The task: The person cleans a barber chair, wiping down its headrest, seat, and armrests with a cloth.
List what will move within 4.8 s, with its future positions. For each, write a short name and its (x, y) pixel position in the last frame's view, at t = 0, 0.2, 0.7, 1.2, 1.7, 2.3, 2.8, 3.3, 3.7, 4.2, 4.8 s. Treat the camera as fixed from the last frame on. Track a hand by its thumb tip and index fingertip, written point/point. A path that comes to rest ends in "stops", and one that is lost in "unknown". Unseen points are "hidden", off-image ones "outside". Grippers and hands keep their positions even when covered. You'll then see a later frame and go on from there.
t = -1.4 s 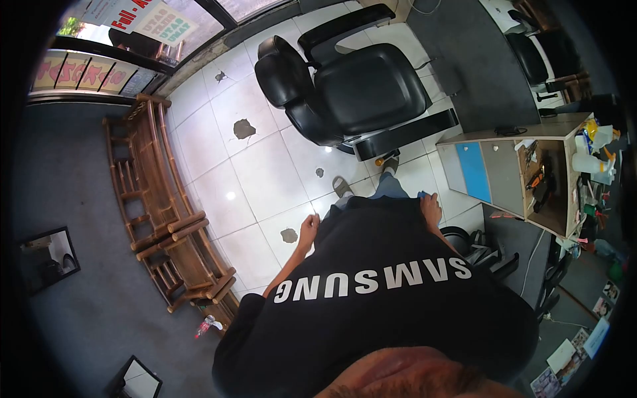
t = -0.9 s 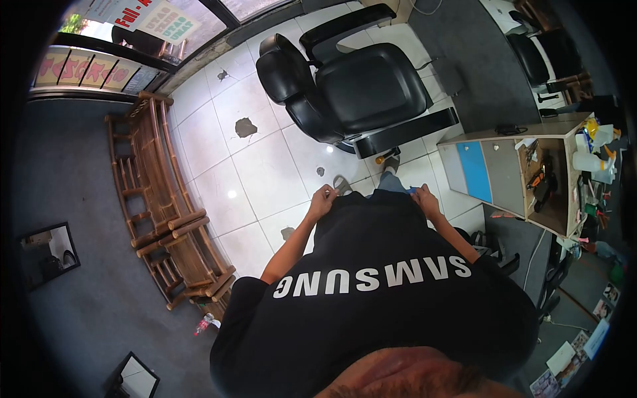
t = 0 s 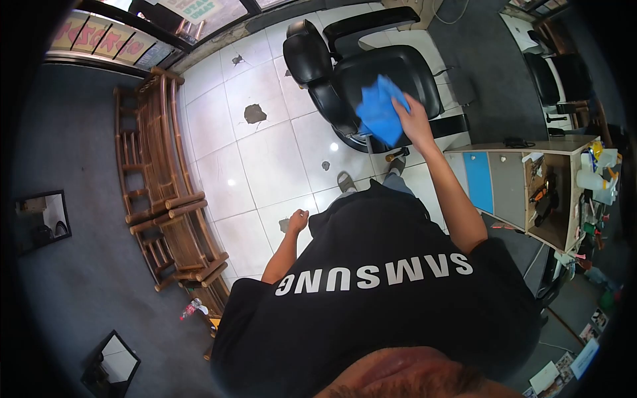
blue cleaning cloth: (381, 109) (322, 51) (317, 92) (379, 107) (304, 46) (354, 83) (328, 48) (356, 58) (336, 67) (381, 100) (346, 89)
left hand: (309, 210)/(304, 214) (309, 214)/(305, 219) (313, 208)/(310, 213) (295, 140)/(295, 143) (305, 57)/(288, 38) (304, 49)/(288, 34) (310, 34)/(302, 26) (308, 33)/(303, 27) (308, 37)/(302, 29) stops
right hand: (392, 105)/(390, 100) (324, 74)/(324, 63) (329, 119)/(316, 106) (405, 89)/(384, 92) (310, 53)/(311, 43) (357, 72)/(359, 89) (327, 47)/(332, 59) (362, 44)/(350, 55) (340, 61)/(336, 69) (390, 86)/(378, 89) (344, 93)/(341, 97)

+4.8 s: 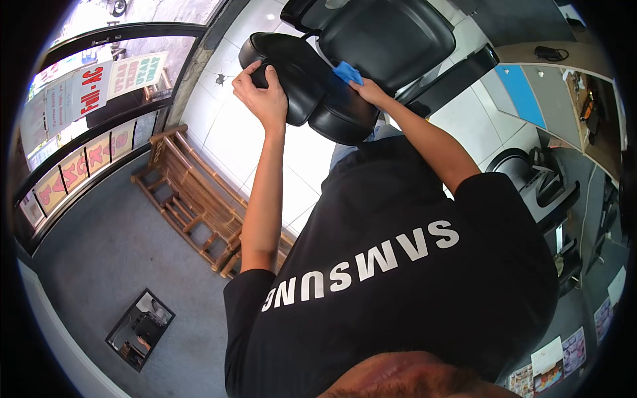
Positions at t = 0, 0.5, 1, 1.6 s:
blue cleaning cloth: (347, 74) (293, 51) (355, 73) (240, 46)
left hand: (272, 68)/(262, 65) (271, 65)/(261, 63) (269, 67)/(260, 64) (255, 68)/(232, 72)
right hand: (348, 81)/(347, 83) (299, 60)/(297, 57) (349, 76)/(353, 81) (246, 55)/(252, 55)

